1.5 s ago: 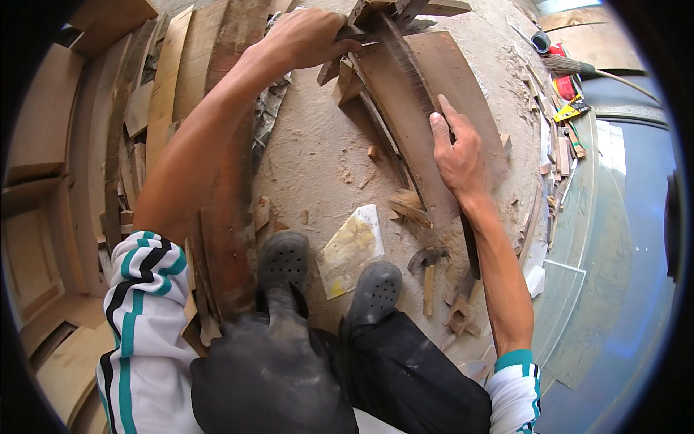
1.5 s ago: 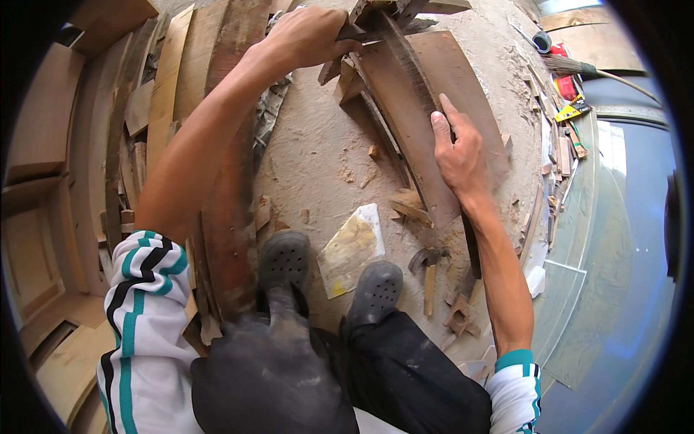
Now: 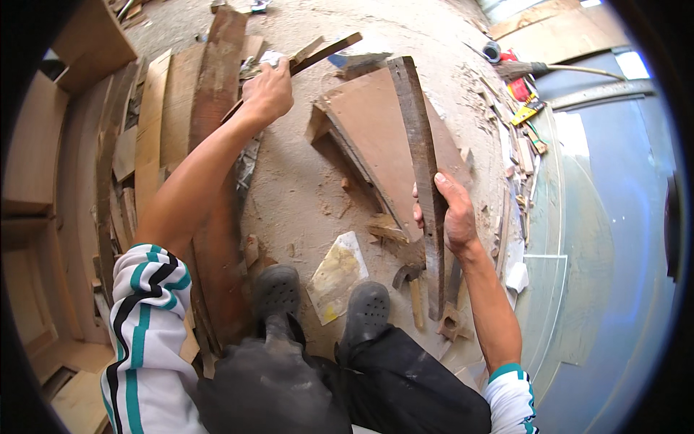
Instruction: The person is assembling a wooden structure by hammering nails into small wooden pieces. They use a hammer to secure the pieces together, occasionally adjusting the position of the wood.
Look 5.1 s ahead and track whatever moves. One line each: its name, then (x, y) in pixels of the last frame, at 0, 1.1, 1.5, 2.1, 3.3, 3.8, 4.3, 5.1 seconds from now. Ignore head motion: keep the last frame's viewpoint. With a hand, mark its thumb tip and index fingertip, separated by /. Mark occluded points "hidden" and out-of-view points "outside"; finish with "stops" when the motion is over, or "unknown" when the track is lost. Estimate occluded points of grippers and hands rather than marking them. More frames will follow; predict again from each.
long dark wooden batten: (427, 184) (459, 264) (476, 264) (483, 267) (457, 256) (453, 263) (490, 243) (395, 281)
thin wooden strip: (293, 68) (285, 115) stops
claw hammer with wooden handle: (414, 291) (414, 291) (403, 286) (460, 298) (499, 265) (488, 274) (487, 273) (439, 308)
left hand: (280, 88)/(280, 60) (491, 228)/(477, 216) (493, 236)/(501, 206) (487, 248)/(485, 218) (451, 246)/(436, 252) (454, 251)/(435, 253) (499, 213)/(476, 208) (415, 274)/(407, 262)
right hand: (440, 172)/(421, 185) (457, 254)/(447, 243) (402, 301)/(411, 294) (465, 309)/(456, 294) (489, 282)/(494, 269) (479, 279)/(483, 282) (477, 275)/(484, 277) (435, 309)/(435, 313)

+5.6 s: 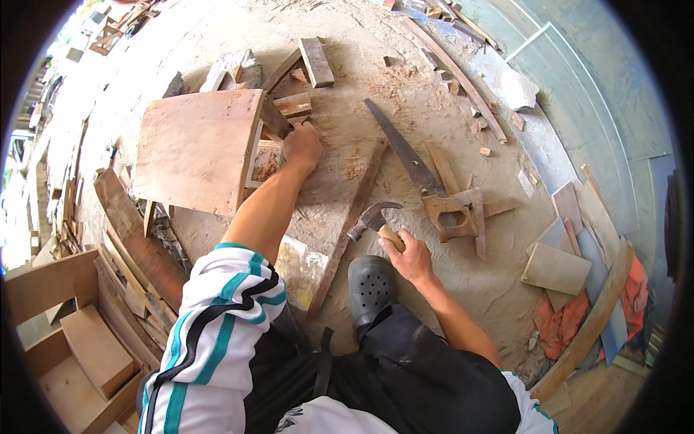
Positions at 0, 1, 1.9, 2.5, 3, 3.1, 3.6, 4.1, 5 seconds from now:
small metal nail: hidden (359, 156) (352, 177) (342, 174) (334, 184) (336, 184) (344, 194) (339, 188) (331, 179)
left hand: (313, 134)/(306, 131) (358, 164)/(357, 148) (328, 161)/(340, 150) (333, 172)/(336, 169) (328, 190)/(327, 188) (330, 190)/(328, 187) (338, 198)/(334, 194) (330, 187)/(327, 186) (327, 183)/(324, 181)
right hand: (382, 241)/(398, 244) (390, 244)/(404, 242) (384, 178)/(379, 179) (346, 183)/(350, 185) (339, 185)/(341, 184) (340, 185)/(343, 184) (351, 191)/(351, 189) (366, 191)/(376, 189) (396, 244)/(407, 238)

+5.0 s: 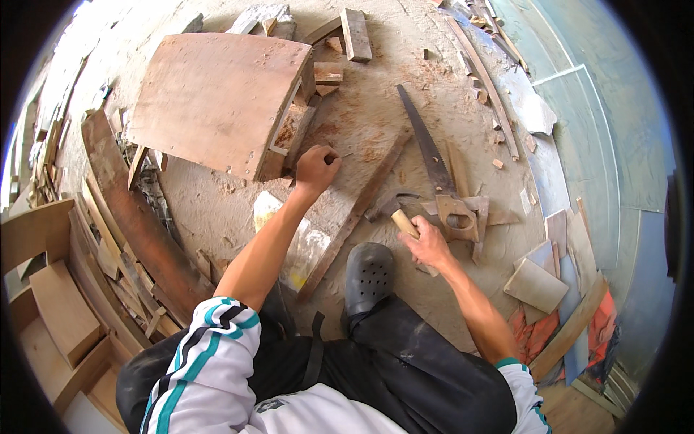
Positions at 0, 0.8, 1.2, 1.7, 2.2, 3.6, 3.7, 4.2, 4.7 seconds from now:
claw hammer with wooden handle: (402, 220) (373, 169) (376, 169) (373, 168) (382, 165) (366, 163) (372, 166) (369, 164) (421, 201)
small metal nail: (344, 156) (346, 157) (347, 157) (346, 156) (345, 154) (343, 153) (344, 155) (340, 152) (357, 142)
right hand: (400, 235)/(410, 230) (371, 181)/(381, 161) (374, 180)/(384, 159) (375, 183)/(382, 163) (382, 180)/(389, 163) (371, 179)/(377, 156) (371, 180)/(377, 157) (373, 180)/(379, 159) (413, 208)/(423, 203)

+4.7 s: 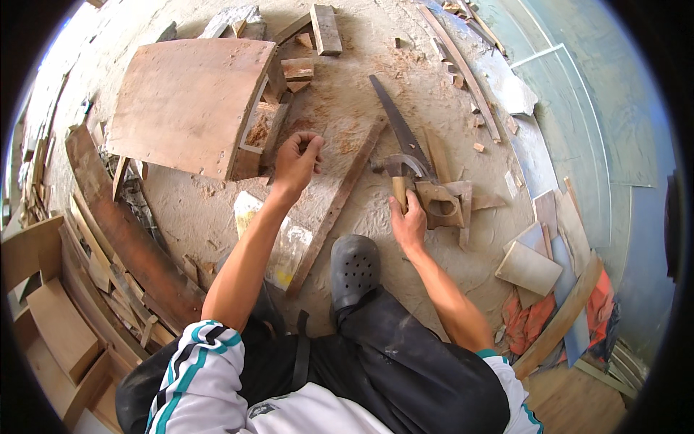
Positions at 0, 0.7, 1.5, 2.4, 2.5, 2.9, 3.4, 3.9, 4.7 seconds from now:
claw hammer with wooden handle: (399, 189) (398, 190) (385, 173) (368, 168) (366, 167) (356, 162) (335, 156) (344, 164) (391, 202)
small metal nail: (328, 135) (368, 102) (316, 151) (316, 151) (316, 152) (317, 150) (310, 147) (315, 149) (338, 139)
left hand: (322, 139)/(321, 142) (352, 116)/(355, 110) (310, 158)/(310, 152) (308, 153)/(306, 150) (308, 151)/(307, 149) (308, 148)/(305, 147) (308, 147)/(305, 146) (309, 147)/(307, 147) (316, 148)/(314, 149)
right hand: (392, 197)/(403, 191) (388, 200)/(400, 193) (379, 190)/(391, 174) (366, 188)/(375, 171) (364, 186)/(374, 168) (355, 180)/(364, 159) (343, 176)/(346, 150) (346, 177)/(350, 155) (385, 210)/(396, 202)

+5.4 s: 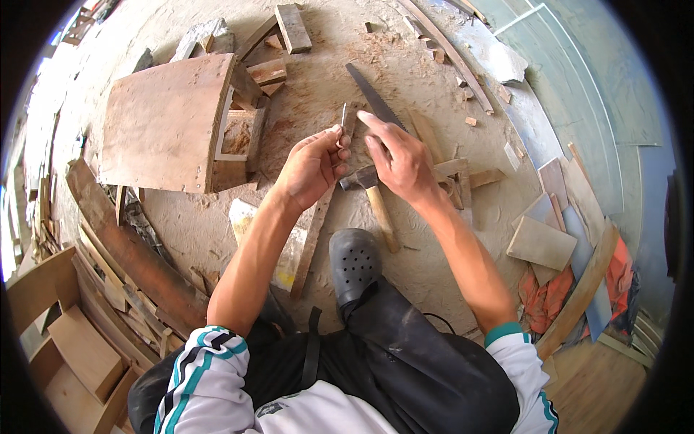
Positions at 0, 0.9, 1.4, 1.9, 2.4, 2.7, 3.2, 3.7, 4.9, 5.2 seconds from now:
long dark wooden batten: (322, 206) (325, 198) (319, 198) (313, 197) (317, 197) (315, 200) (312, 198) (308, 194) (313, 193) (315, 193)
small metal nail: (344, 117) hidden hidden hidden hidden hidden (375, 97) (361, 97) (338, 98) (330, 95)
left hand: (334, 129)/(342, 132) (352, 142)/(336, 123) (339, 151)/(333, 94) (324, 107)/(325, 104) (324, 104)/(328, 104) (318, 109)/(324, 104) (340, 123)/(324, 103) (331, 118)/(317, 95) (341, 117)/(308, 118) (333, 111)/(310, 117)
right hand: (370, 141)/(363, 122) (388, 119)/(383, 120) (358, 98)/(351, 90) (345, 112)/(336, 89) (352, 113)/(336, 90) (354, 112)/(337, 90) (368, 99)/(353, 85) (373, 93)/(362, 79) (353, 97)/(340, 89) (344, 94)/(332, 88)

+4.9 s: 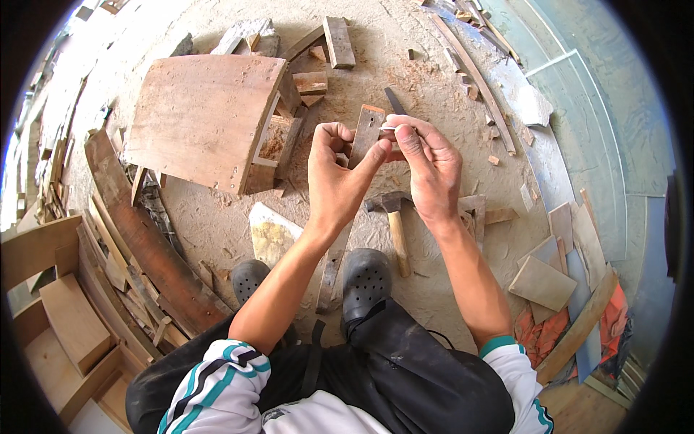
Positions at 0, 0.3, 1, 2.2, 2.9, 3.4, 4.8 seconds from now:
long dark wooden batten: (345, 212) (347, 212) (330, 219) (329, 229) stops
small metal nail: (388, 128) (381, 123) (366, 135) (351, 150) (352, 153) (353, 154) hidden
left hand: (385, 145)/(353, 139) (379, 138)/(355, 139) (345, 148)/(337, 141) (344, 160)/(339, 155) (345, 160)/(338, 155) (345, 159)/(339, 156) (351, 150)/(346, 144)
right hand: (403, 130)/(391, 119) (394, 125)/(383, 116) (365, 131)/(361, 127) (354, 145)/(357, 141) (356, 147)/(357, 143) (355, 146)/(359, 142) (387, 222)/(409, 220)

